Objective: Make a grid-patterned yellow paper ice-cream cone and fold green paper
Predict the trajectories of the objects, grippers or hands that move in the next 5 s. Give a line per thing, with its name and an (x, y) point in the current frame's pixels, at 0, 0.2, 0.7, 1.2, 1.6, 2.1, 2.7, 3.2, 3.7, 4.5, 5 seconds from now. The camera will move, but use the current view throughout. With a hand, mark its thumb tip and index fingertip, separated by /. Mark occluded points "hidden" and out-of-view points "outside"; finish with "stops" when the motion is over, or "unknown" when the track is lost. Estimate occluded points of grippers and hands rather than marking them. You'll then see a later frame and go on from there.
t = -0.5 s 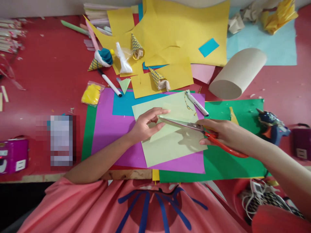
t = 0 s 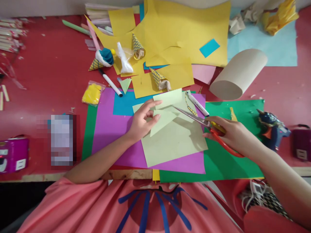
scissors with red and yellow handles: (207, 124) (223, 118) (229, 118) stops
small light green folding paper square: (163, 118) (162, 118) (157, 115) (159, 116) (160, 116) (172, 112) (164, 114) (164, 114) (163, 115) (163, 115) (164, 121)
left hand: (160, 116)/(163, 103) (159, 113)/(161, 103) (156, 112)/(155, 102) (158, 114)/(161, 107) (167, 130)/(165, 105) (168, 130)/(165, 104) (160, 116)/(159, 99) (155, 113)/(163, 105) (155, 111)/(162, 105) (163, 118)/(159, 103) (163, 119)/(156, 98)
right hand: (202, 133)/(203, 121) (215, 125)/(220, 116) (236, 121)/(241, 106) (164, 124)/(163, 123) (161, 129)/(166, 107) (166, 121)/(172, 104) (172, 116)/(172, 102) (180, 114)/(169, 111) (169, 122)/(166, 120) (168, 118)/(175, 115) (168, 118)/(171, 118)

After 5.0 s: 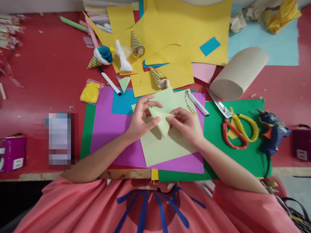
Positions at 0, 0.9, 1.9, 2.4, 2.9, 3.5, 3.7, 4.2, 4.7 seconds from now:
small light green folding paper square: (163, 120) (158, 117) (158, 117) (159, 117) (160, 116) (162, 113) (163, 115) (163, 116) (162, 118)
left hand: (162, 119)/(155, 97) (163, 119)/(156, 97) (162, 119)/(157, 98) (162, 120)/(158, 99) (163, 120)/(155, 97) (163, 116)/(154, 96) (162, 114)/(157, 106) (162, 114)/(151, 120) (158, 111)/(150, 120)
right hand: (167, 117)/(170, 117) (167, 119)/(169, 122) (167, 118)/(169, 121) (168, 118)/(169, 123) (169, 115)/(170, 121) (173, 113)/(173, 119) (173, 113)/(173, 119) (172, 115)/(173, 120) (171, 116)/(172, 122)

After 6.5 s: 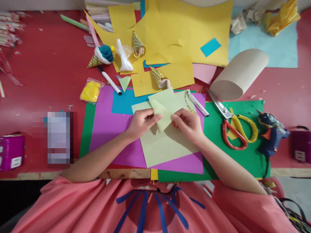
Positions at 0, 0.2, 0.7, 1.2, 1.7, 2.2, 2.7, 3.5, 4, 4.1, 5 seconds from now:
small light green folding paper square: (162, 115) (162, 115) (165, 111) (166, 110) (167, 109) (168, 108) (170, 106) (173, 103) (169, 116) (169, 118) (167, 114)
left hand: (164, 117)/(150, 123) (163, 116)/(149, 123) (161, 114)/(151, 123) (161, 114)/(151, 124) (164, 117)/(153, 127) (165, 119)/(154, 128) (165, 121)/(155, 128) (165, 121)/(157, 127) (167, 129)/(166, 103) (168, 131)/(171, 107) (158, 120)/(160, 117)
right hand: (172, 115)/(174, 123) (172, 115)/(174, 123) (175, 113)/(177, 120) (177, 112)/(178, 120) (178, 111)/(180, 120) (180, 110)/(182, 119) (182, 109)/(184, 118) (186, 105)/(187, 114) (172, 117)/(178, 123) (170, 120)/(176, 125) (181, 106)/(182, 115)

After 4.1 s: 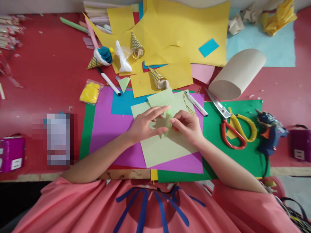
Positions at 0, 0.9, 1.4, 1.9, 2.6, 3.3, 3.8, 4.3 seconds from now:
small light green folding paper square: (168, 118) (166, 115) (166, 116) (162, 113) (167, 110) (165, 116) stops
left hand: (167, 131)/(169, 108) (157, 120)/(159, 117) (159, 115)/(163, 111) (155, 111)/(157, 105) (162, 123)/(160, 105) (160, 118)/(159, 109) (160, 116)/(161, 110) (160, 115)/(161, 111)
right hand: (169, 120)/(175, 125) (180, 107)/(181, 115) (181, 104)/(180, 104) (171, 122)/(163, 116) (172, 115)/(175, 115) (170, 115)/(172, 109) (171, 115)/(171, 111) (171, 115)/(171, 112)

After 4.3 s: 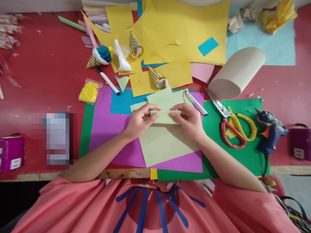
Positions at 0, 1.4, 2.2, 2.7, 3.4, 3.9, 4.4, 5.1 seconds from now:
small light green folding paper square: (165, 116) (164, 116) (164, 118) (164, 123) (165, 116) (162, 119) (161, 120) (165, 117)
left hand: (159, 114)/(161, 110) (158, 113)/(161, 109) (160, 115)/(164, 112) (161, 119)/(165, 118) (162, 119)/(157, 99) (160, 114)/(155, 100) (154, 109)/(154, 102) (161, 118)/(151, 127)
right hand: (170, 114)/(171, 111) (173, 110)/(171, 113) (170, 114)/(169, 114) (168, 118)/(167, 120) (169, 117)/(174, 123) (167, 120)/(172, 124) (165, 122)/(171, 126) (169, 118)/(175, 124)

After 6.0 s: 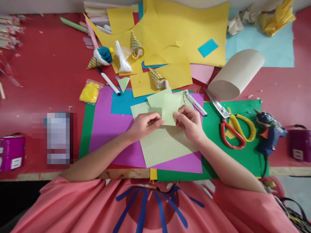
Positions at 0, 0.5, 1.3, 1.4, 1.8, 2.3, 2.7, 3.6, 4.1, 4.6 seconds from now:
small light green folding paper square: (170, 110) (165, 115) (164, 118) (164, 117) (163, 113) (160, 112) (162, 112) (164, 117) (165, 119) (165, 120)
left hand: (165, 121)/(157, 127) (159, 118)/(152, 126) (156, 117)/(158, 108) (154, 117)/(155, 112) (157, 113)/(159, 110) (154, 110)/(156, 103) (155, 112)/(159, 105) (160, 118)/(160, 108) (162, 121)/(164, 112) (162, 119)/(164, 114)
right hand: (174, 112)/(178, 119) (169, 117)/(175, 124) (166, 121)/(178, 126) (168, 119)/(180, 126) (172, 113)/(178, 121) (177, 121)/(163, 118) (166, 124)/(165, 120) (167, 118)/(174, 111) (167, 117)/(169, 116) (166, 117)/(168, 118)

